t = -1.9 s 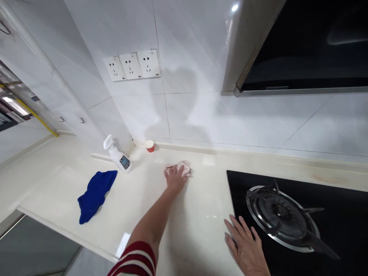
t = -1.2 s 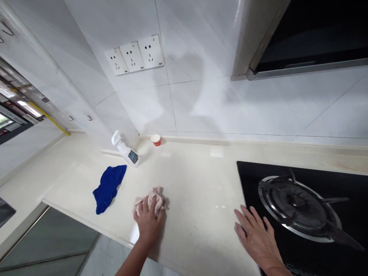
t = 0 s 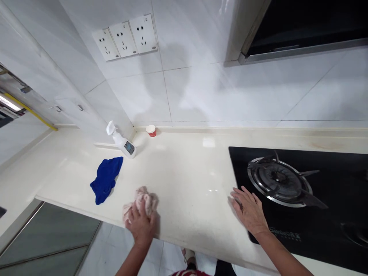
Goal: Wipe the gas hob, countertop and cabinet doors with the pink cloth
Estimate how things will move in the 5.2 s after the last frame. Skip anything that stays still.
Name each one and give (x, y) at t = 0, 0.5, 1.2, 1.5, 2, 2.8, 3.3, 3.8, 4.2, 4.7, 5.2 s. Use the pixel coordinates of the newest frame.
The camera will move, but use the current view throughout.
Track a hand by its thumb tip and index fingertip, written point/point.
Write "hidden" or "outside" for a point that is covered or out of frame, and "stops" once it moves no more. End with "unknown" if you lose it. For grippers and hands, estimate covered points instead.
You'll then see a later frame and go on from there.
pink cloth: (141, 205) (220, 215) (186, 183) (210, 160) (166, 181) (234, 182) (297, 238) (233, 227) (220, 242) (329, 257) (299, 229)
left hand: (151, 213)/(145, 201) (201, 210)/(199, 191) (165, 204)/(166, 193) (165, 204)/(167, 194) (164, 206)/(157, 191) (167, 203)/(166, 193) (170, 217)/(166, 205) (173, 216)/(165, 206) (175, 212)/(166, 205) (181, 202)/(169, 201) (180, 202)/(167, 199)
right hand: (233, 202)/(231, 197) (237, 201)/(234, 194) (179, 194)/(178, 181) (202, 159)/(209, 154) (156, 192)/(155, 184) (233, 191)/(234, 184) (294, 243)/(297, 234) (228, 252)/(218, 224) (224, 269)/(219, 241) (332, 251)/(321, 240) (295, 242)/(292, 229)

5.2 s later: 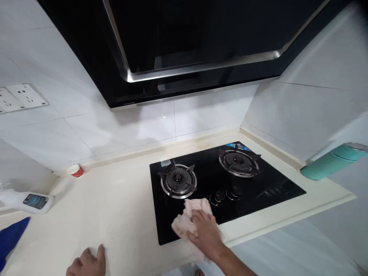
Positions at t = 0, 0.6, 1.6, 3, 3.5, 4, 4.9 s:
pink cloth: (191, 219) (227, 225) (249, 230) (170, 247) (228, 232) (158, 265) (160, 264)
left hand: (101, 245)/(89, 250) (104, 244)/(96, 246) (164, 250)/(166, 236) (159, 250)/(158, 230) (163, 251)/(162, 234) (151, 251)/(149, 234) (173, 259)/(152, 243)
right hand: (189, 232)/(190, 221) (221, 235)/(221, 224) (243, 244)/(234, 233) (163, 255)/(156, 239) (231, 232)/(224, 225) (156, 264)/(147, 244) (192, 236)/(183, 224)

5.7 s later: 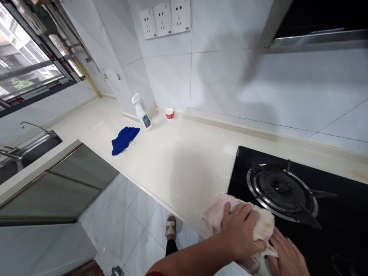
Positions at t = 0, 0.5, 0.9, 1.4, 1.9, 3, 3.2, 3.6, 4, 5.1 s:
pink cloth: (241, 227) (159, 179) (191, 218) (228, 252) (138, 184) (185, 214) (174, 195) (166, 166) (196, 204) (194, 187)
left hand: (267, 245)/(259, 213) (166, 173)/(160, 163) (197, 226)/(194, 207) (225, 271)/(235, 270) (139, 192)/(144, 184) (196, 234)/(190, 204) (181, 195)/(175, 179) (172, 161)/(165, 153) (203, 214)/(203, 191) (199, 195)/(204, 179)
right hand: (267, 252)/(263, 235) (265, 247)/(261, 232) (265, 247)/(261, 231) (267, 249)/(262, 233) (266, 249)/(263, 235) (264, 248)/(261, 231) (265, 247)/(261, 231) (259, 239)/(263, 221) (255, 240)/(259, 220) (256, 233)/(256, 218)

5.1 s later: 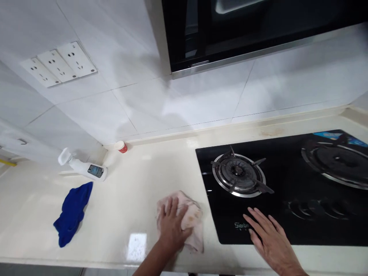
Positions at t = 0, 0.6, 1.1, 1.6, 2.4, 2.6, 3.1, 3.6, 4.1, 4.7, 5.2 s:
pink cloth: (182, 221) (185, 170) (204, 222) (178, 170) (144, 241) (158, 205) (197, 193) (206, 182) (205, 232) (157, 188) (126, 236)
left hand: (191, 227)/(186, 205) (193, 167)/(187, 161) (217, 241)/(215, 216) (186, 170)/(181, 160) (151, 242)/(148, 223) (165, 208)/(161, 193) (205, 198)/(202, 184) (219, 193)/(216, 179) (211, 261)/(213, 234) (159, 193)/(158, 182) (131, 246)/(131, 229)

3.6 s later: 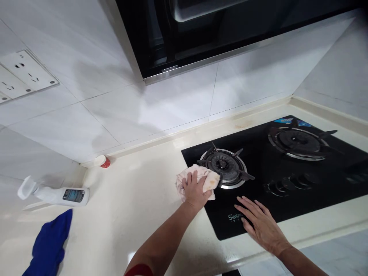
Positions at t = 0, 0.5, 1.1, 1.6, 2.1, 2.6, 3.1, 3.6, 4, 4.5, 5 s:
pink cloth: (197, 182) (205, 233) (149, 200) (123, 264) (192, 212) (192, 215) (191, 231) (257, 213) (367, 253) (253, 220) (206, 247)
left hand: (210, 190)/(206, 177) (215, 263)/(212, 233) (153, 205)/(150, 193) (130, 275)/(126, 254) (207, 230)/(197, 206) (179, 239)/(172, 223) (163, 240)/(155, 230) stops
right hand: (243, 217)/(234, 206) (242, 219)/(234, 206) (243, 220)/(235, 207) (243, 222)/(235, 208) (244, 220)/(235, 207) (226, 218)/(222, 205) (202, 247)/(198, 230) (277, 232)/(270, 216) outside/(363, 224) (263, 249)/(247, 214) outside/(198, 254)

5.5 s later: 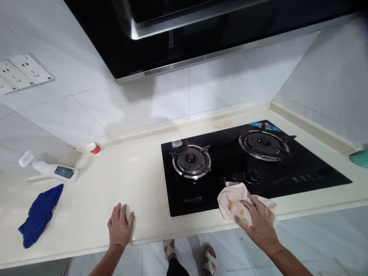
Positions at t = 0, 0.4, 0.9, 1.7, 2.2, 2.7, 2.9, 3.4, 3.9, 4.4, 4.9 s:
pink cloth: (243, 205) (168, 232) (205, 226) (277, 215) (251, 217) (203, 216) (180, 223) (235, 214) (196, 212) (227, 209) (190, 203)
left hand: (130, 214)/(126, 207) (132, 215)/(129, 207) (171, 243)/(175, 220) (170, 238)/(174, 219) (169, 238)/(174, 218) (171, 243)/(172, 217) (172, 244)/(168, 211) (174, 246)/(170, 214) (174, 247)/(168, 212) (174, 246)/(168, 215) (174, 248)/(168, 216)
right hand: (234, 217)/(235, 205) (167, 262)/(162, 239) unknown

